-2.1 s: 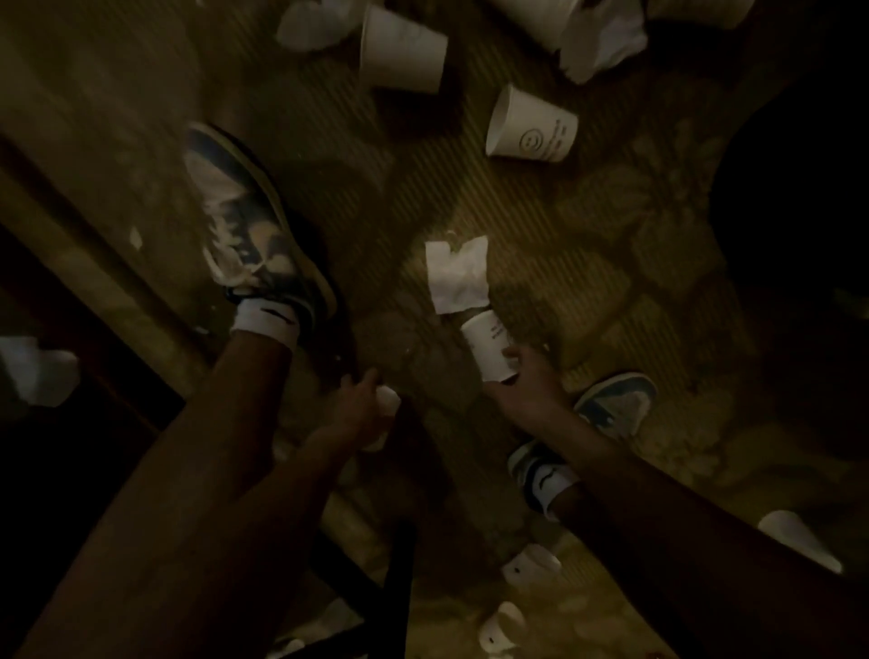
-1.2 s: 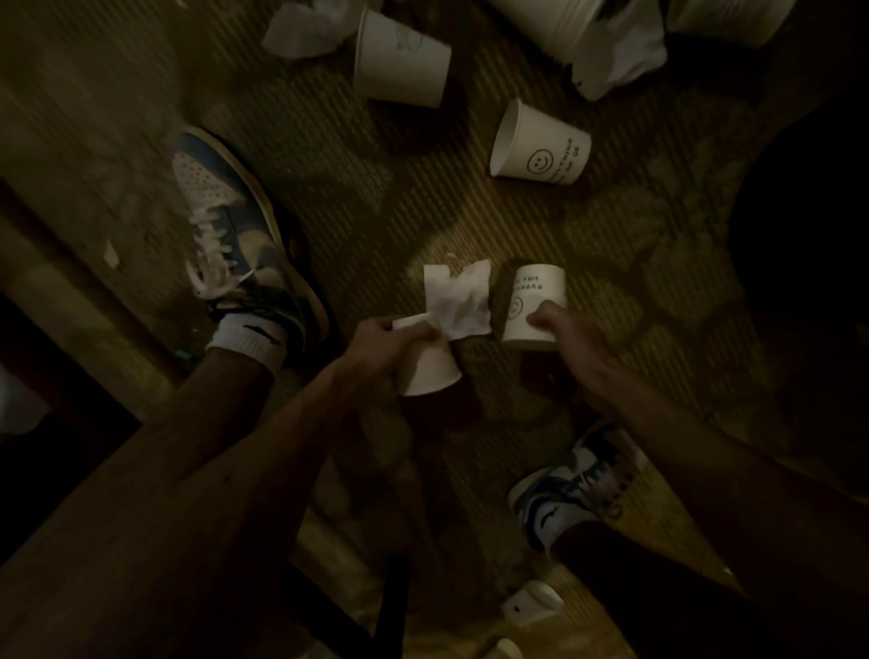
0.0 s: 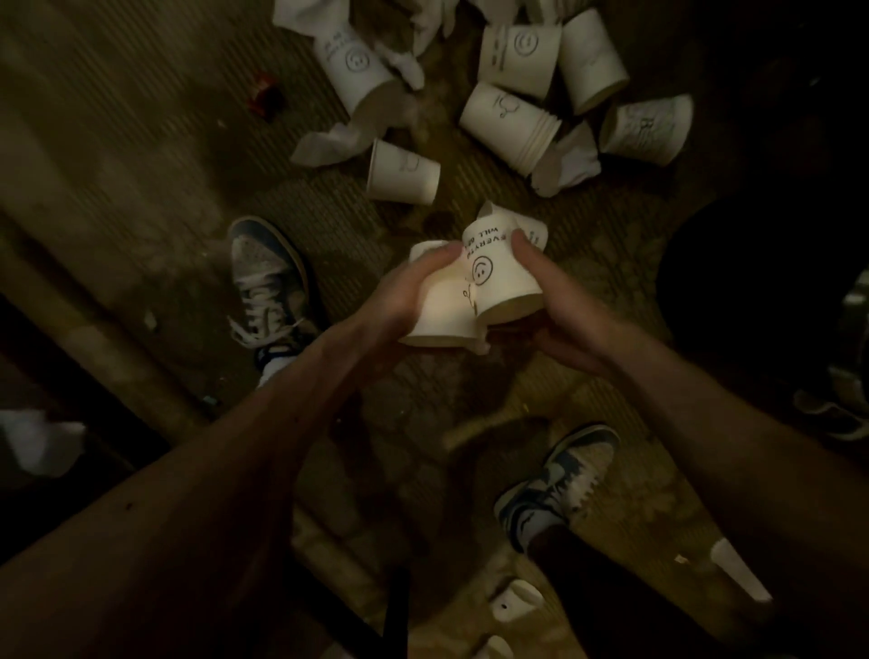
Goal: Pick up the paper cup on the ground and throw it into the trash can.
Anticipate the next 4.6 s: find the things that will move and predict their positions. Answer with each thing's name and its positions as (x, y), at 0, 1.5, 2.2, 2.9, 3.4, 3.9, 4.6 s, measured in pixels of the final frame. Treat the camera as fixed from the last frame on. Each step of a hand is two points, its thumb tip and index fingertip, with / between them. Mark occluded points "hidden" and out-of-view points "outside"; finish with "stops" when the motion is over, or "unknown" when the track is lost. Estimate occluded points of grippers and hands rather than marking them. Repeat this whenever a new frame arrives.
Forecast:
smiley paper cup: (501, 269) (855, 334) (843, 322) stops
white paper cup: (441, 295) outside hidden hidden hidden hidden hidden
smiley paper cup: (523, 227) (523, 227) (523, 227) (498, 237) (507, 228) (483, 199) (491, 198)
white paper cup with cloud drawing: (403, 174) (403, 174) (403, 174) (403, 174) (403, 174) (403, 174) (429, 224)
left hand: (460, 250)/(468, 266) outside (841, 142)/(770, 158) (489, 243)/(481, 229) (511, 188)/(509, 209) (382, 139)/(365, 139) (435, 181)/(414, 202)
right hand: (509, 235)/(474, 263) outside (792, 316)/(848, 293) (487, 265)/(495, 203) (481, 231)/(488, 198) (477, 182)/(467, 178) (506, 186)/(465, 183)

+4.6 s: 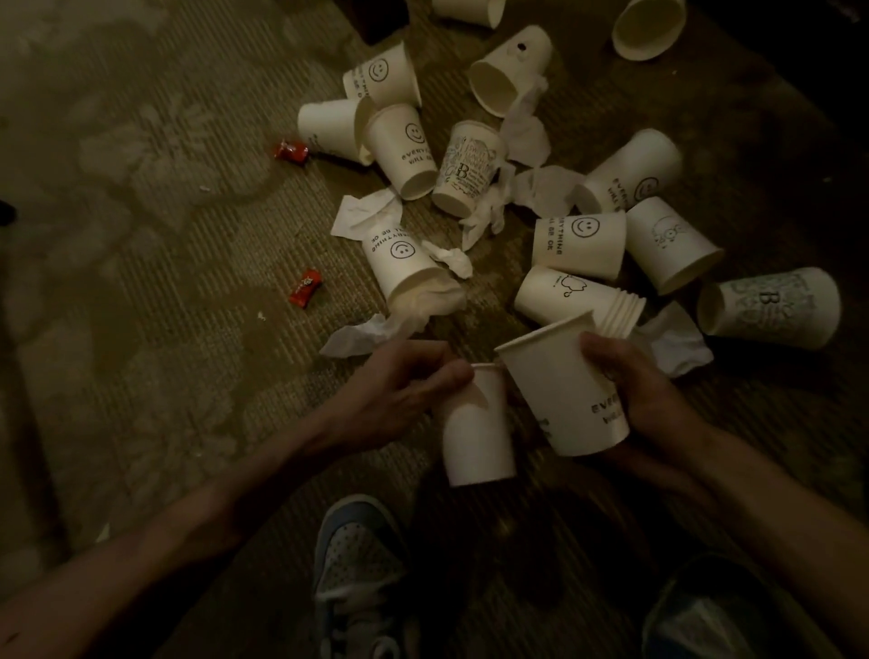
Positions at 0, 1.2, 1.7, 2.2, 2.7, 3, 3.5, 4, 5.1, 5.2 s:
smiley paper cup: (568, 386) (703, 427) (858, 444) hidden hidden hidden hidden hidden hidden hidden
white paper cup with cloud drawing: (475, 424) (602, 439) (721, 428) outside hidden hidden hidden hidden hidden hidden
long crumpled white tissue: (369, 334) (464, 347) (663, 423) hidden hidden hidden hidden hidden hidden hidden
stack of nested paper cups: (578, 302) (578, 302) (578, 302) (578, 302) (578, 302) (578, 302) (578, 302) (578, 302) (610, 335) (609, 331)
crumpled white tissue: (673, 341) (673, 341) (673, 341) (673, 341) (673, 341) (673, 341) (673, 341) (673, 341) (659, 337) (661, 329)
left hand: (481, 364)/(454, 394) (489, 366)/(459, 385) (702, 363)/(684, 369) unknown
right hand: (595, 363)/(526, 366) (758, 433)/(651, 411) outside/(797, 420) unknown

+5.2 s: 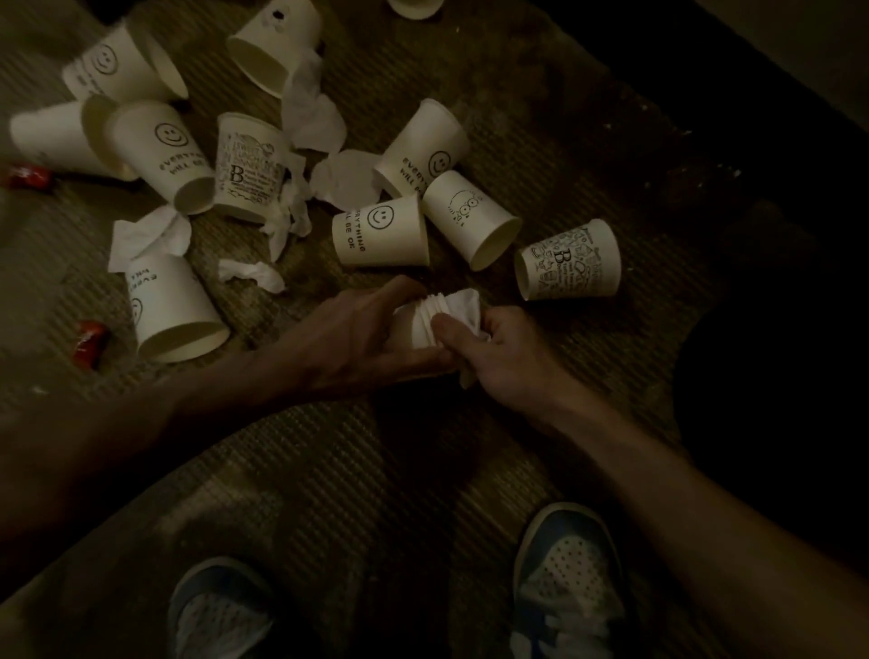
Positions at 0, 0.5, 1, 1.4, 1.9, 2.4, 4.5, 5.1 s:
stack of nested paper cups: (421, 325) (475, 299) (607, 264) hidden hidden hidden hidden hidden
crumpled white tissue: (463, 314) (566, 275) (732, 249) hidden hidden hidden hidden hidden
left hand: (454, 351)/(429, 293) (484, 331)/(474, 258) (689, 326)/(619, 230) unknown
right hand: (434, 315)/(439, 351) (516, 281)/(508, 298) (660, 245)/(642, 288) unknown

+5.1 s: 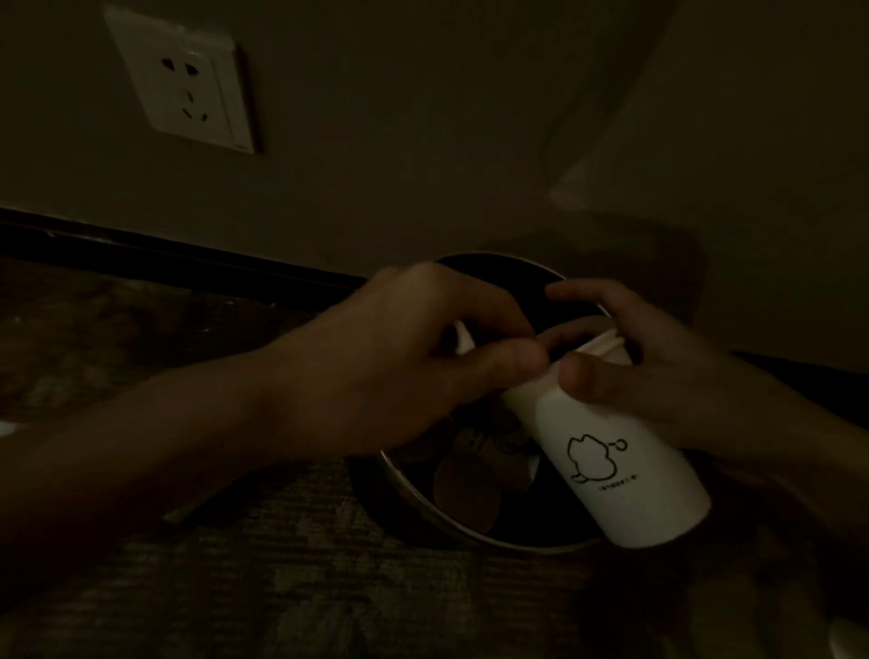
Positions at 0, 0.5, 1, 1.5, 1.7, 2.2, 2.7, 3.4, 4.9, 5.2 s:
stack of nested paper cups: (618, 446) (586, 406) (503, 374) (473, 449) hidden hidden hidden hidden hidden hidden
white paper cup with cloud drawing: (91, 497) (91, 497) (91, 497) (91, 497) (91, 497) (91, 497) (62, 493) (21, 638) outside outside
left hand: (555, 339)/(546, 346) (511, 291)/(524, 327) (402, 231)/(407, 268) (461, 375)/(471, 372) (320, 359)/(284, 388) outside (14, 578)/outside outside outside outside
right hand: (603, 427)/(536, 288) (560, 393)/(508, 264) (485, 455)/(470, 297) (526, 408)/(528, 306) (343, 450)/(390, 435) (118, 530)/(128, 488) (19, 540)/(60, 467) outside/(8, 625) outside outside

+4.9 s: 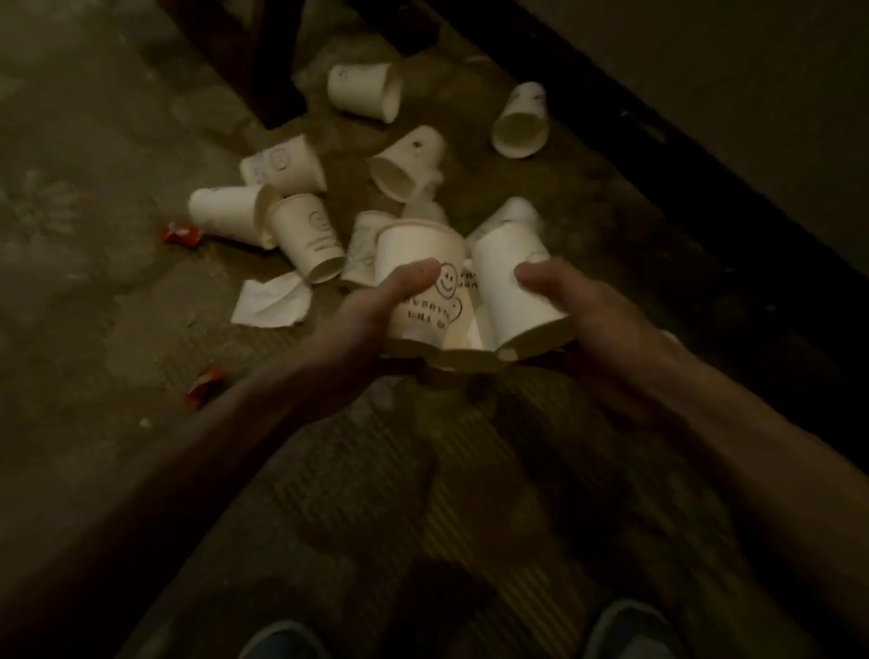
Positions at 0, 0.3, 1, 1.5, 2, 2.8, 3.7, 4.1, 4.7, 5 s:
paper cup with dense lettering: (651, 372) (651, 372) (651, 372) (651, 372) (646, 369) (523, 346) (498, 357) (513, 351) (512, 304) (493, 291)
smiley paper cup: (467, 323) outside hidden hidden hidden hidden hidden hidden hidden hidden
white paper cup with cloud drawing: (521, 291) outside outside hidden hidden hidden hidden hidden hidden hidden
smiley paper cup: (420, 285) outside outside outside outside hidden hidden hidden hidden hidden
ragged crumpled white tissue: (400, 288) (400, 288) (400, 288) (400, 288) (400, 288) (400, 288) (422, 304) (425, 324) hidden hidden
left hand: (435, 272)/(443, 285) outside outside outside (616, 373)/(612, 333) (541, 402)/(515, 349) (420, 311)/(405, 319) (441, 305)/(425, 337) (449, 282)/(438, 272) (434, 232)/(411, 209)
right hand: (507, 270)/(506, 292) outside outside outside (683, 360)/(699, 358) (494, 335)/(535, 315) (470, 335)/(487, 330) (491, 324)/(491, 332) (496, 278)/(496, 279) (475, 264)/(476, 268)

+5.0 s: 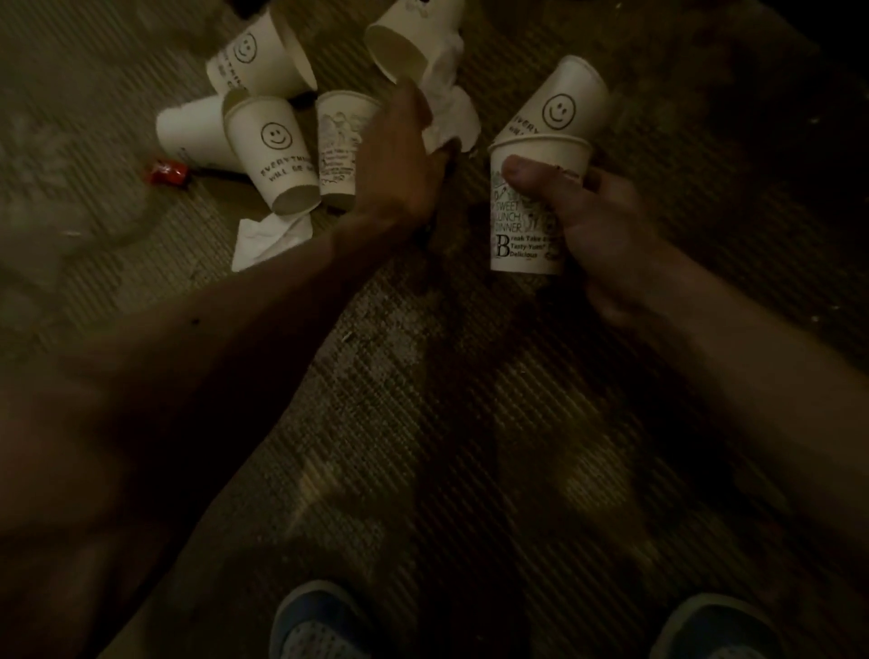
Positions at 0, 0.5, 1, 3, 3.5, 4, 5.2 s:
paper cup with dense lettering: (535, 204) (540, 215) (401, 257) (287, 310) (298, 309) (810, 112) hidden
flat white tissue scrap: (478, 186) (463, 168) hidden hidden hidden hidden hidden
elongated white tissue: (448, 109) (438, 127) (319, 273) hidden hidden hidden hidden
folded white tissue: (270, 239) (270, 239) (269, 235) (177, 195) hidden hidden hidden
red candy wrapper: (168, 173) (168, 173) (168, 173) (175, 169) (269, 141) (614, 35) hidden
left hand: (452, 127)/(419, 99) (462, 170)/(437, 163) (349, 265)/(317, 305) (187, 183)/(156, 146) unknown
right hand: (502, 166)/(508, 173) (508, 178)/(514, 182) (360, 225)/(378, 221) (231, 298)/(295, 274) (242, 271)/(341, 259) outside unknown

